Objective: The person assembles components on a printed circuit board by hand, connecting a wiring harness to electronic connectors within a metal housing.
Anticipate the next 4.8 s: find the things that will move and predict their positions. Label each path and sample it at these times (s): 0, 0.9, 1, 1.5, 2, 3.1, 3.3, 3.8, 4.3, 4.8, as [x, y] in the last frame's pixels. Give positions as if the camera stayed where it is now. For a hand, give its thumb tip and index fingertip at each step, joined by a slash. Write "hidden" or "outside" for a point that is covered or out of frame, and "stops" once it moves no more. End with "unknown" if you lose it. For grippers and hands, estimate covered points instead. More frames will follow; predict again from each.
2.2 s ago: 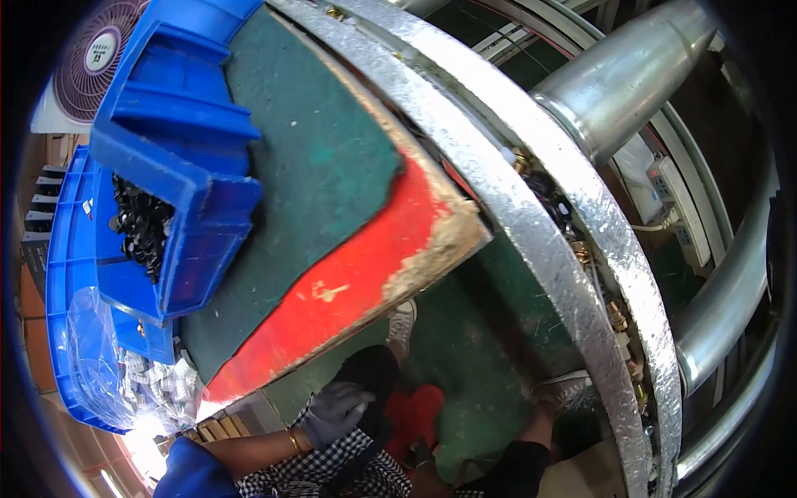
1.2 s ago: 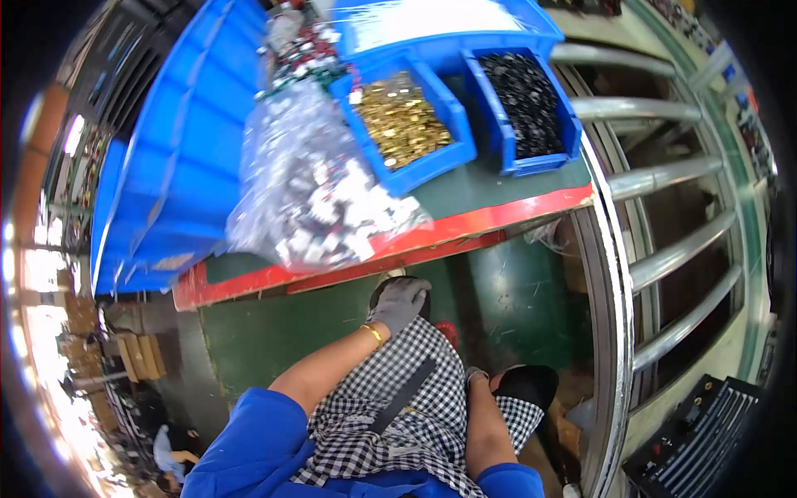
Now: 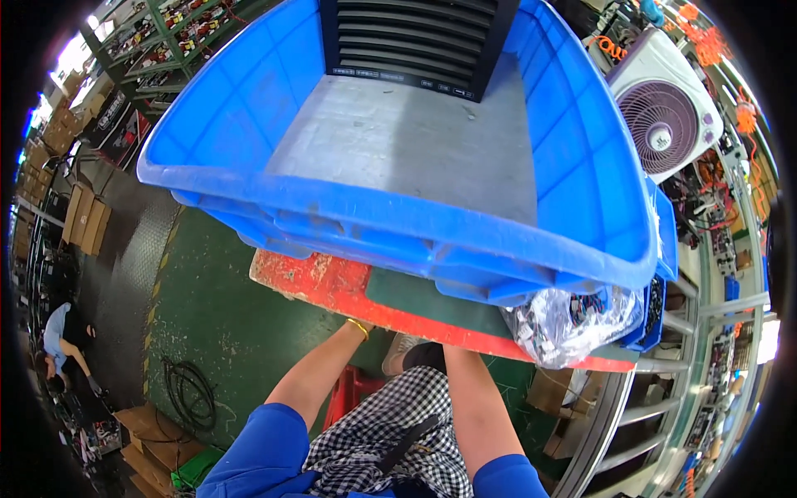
small clear jar with green label: hidden hidden hidden [429, 357] [431, 403] hidden hidden hidden [424, 303] [424, 303]
round white and gold jar lid: hidden hidden hidden [450, 370] [457, 432] [599, 348] stops
black thermos flask: hidden hidden hidden hidden [386, 313] hidden hidden hidden [388, 355] [387, 376]
black thermos cap: hidden hidden hidden hidden hidden hidden hidden hidden [392, 339] [396, 368]
left hand: [388, 300]/[387, 288] [384, 312]/[379, 296] [381, 323]/[371, 303] [418, 365]/[418, 335] [415, 412]/[425, 377] [411, 307]/[408, 299] [412, 317]/[408, 308] [393, 296]/[371, 272] [402, 352]/[385, 320] [396, 375]/[394, 348]
right hand: [427, 305]/[434, 298] [425, 320]/[434, 311] [417, 320]/[428, 310] [438, 364]/[452, 342] [455, 390]/[455, 385] [618, 375]/[610, 357] [597, 396]/[586, 380] [537, 399]/[524, 388] [438, 383]/[456, 360] [393, 390]/[407, 357]

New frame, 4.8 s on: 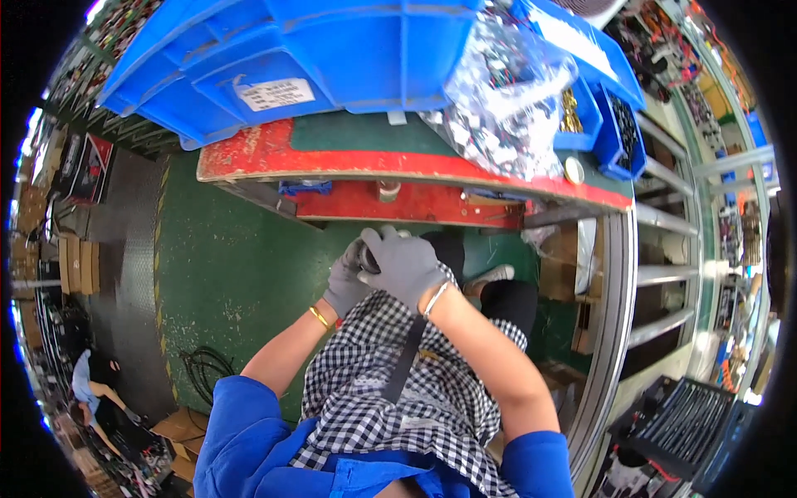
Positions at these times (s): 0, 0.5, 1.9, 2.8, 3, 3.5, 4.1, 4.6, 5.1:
black thermos flask: [359, 261] hidden [359, 207] [347, 204] stops
black thermos cap: [371, 258] hidden [403, 267] stops
left hand: [377, 270]/[371, 245] [371, 279]/[381, 251] [362, 221]/[339, 177] [359, 210]/[334, 190] [360, 213]/[336, 176] stops
right hand: [368, 275]/[374, 236] [384, 280]/[364, 249] [403, 280]/[403, 248] [407, 277]/[405, 247] stops

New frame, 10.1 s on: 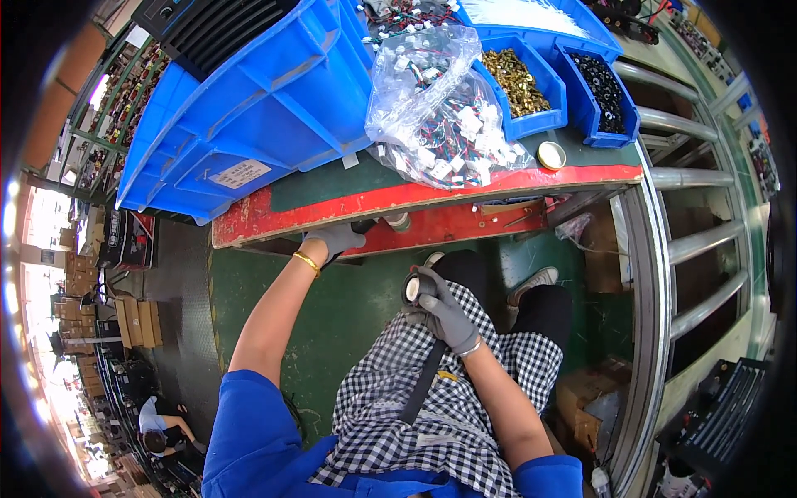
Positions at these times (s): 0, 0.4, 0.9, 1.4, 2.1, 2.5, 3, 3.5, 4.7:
black thermos flask: [349, 238] [349, 238] [356, 237] [365, 265] [355, 278] [361, 239] hidden hidden hidden
black thermos cap: [418, 289] [419, 289] [419, 289] [395, 267] [366, 275] [366, 232] hidden hidden hidden
left hand: [362, 241]/[353, 211] [363, 241]/[353, 212] [370, 239]/[358, 213] [377, 281]/[354, 248] [378, 292]/[358, 256] [379, 249]/[358, 223] [365, 227]/[363, 224] [371, 228]/[358, 216] [394, 228]/[384, 215]

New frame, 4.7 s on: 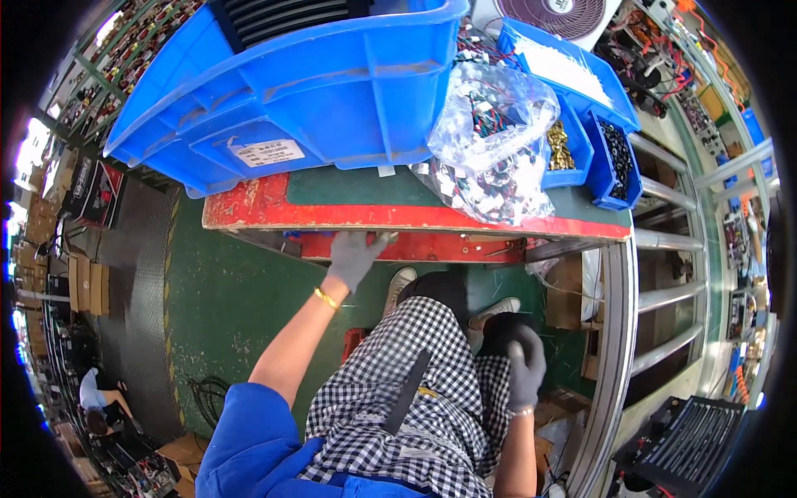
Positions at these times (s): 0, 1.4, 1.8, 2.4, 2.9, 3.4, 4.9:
pinkish smartphone: hidden hidden [554, 485] [466, 238] hidden hidden hidden
left hand: [388, 240]/[378, 225] [395, 230]/[383, 208] [388, 259]/[383, 235] [435, 327]/[440, 310] [430, 319]/[436, 308] [428, 319]/[435, 308] [486, 212]/[470, 198]
right hand: [512, 348]/[519, 332] [473, 469]/[475, 459] [550, 487]/[547, 490] [463, 237]/[467, 240] [445, 222]/[451, 216] [418, 211]/[420, 207] [498, 291]/[489, 292]

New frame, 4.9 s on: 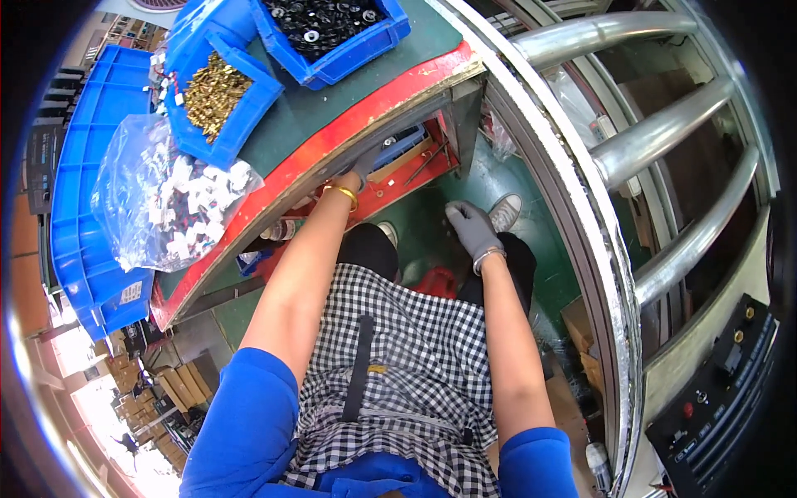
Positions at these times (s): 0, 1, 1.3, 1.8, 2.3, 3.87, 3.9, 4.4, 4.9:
left hand: [382, 133]/[366, 127] [366, 228]/[346, 206] [376, 173]/[350, 151] [389, 162]/[374, 149] [389, 180]/[352, 166] stops
right hand: [448, 208]/[446, 211] [488, 246]/[485, 235] [499, 252]/[495, 242] stops

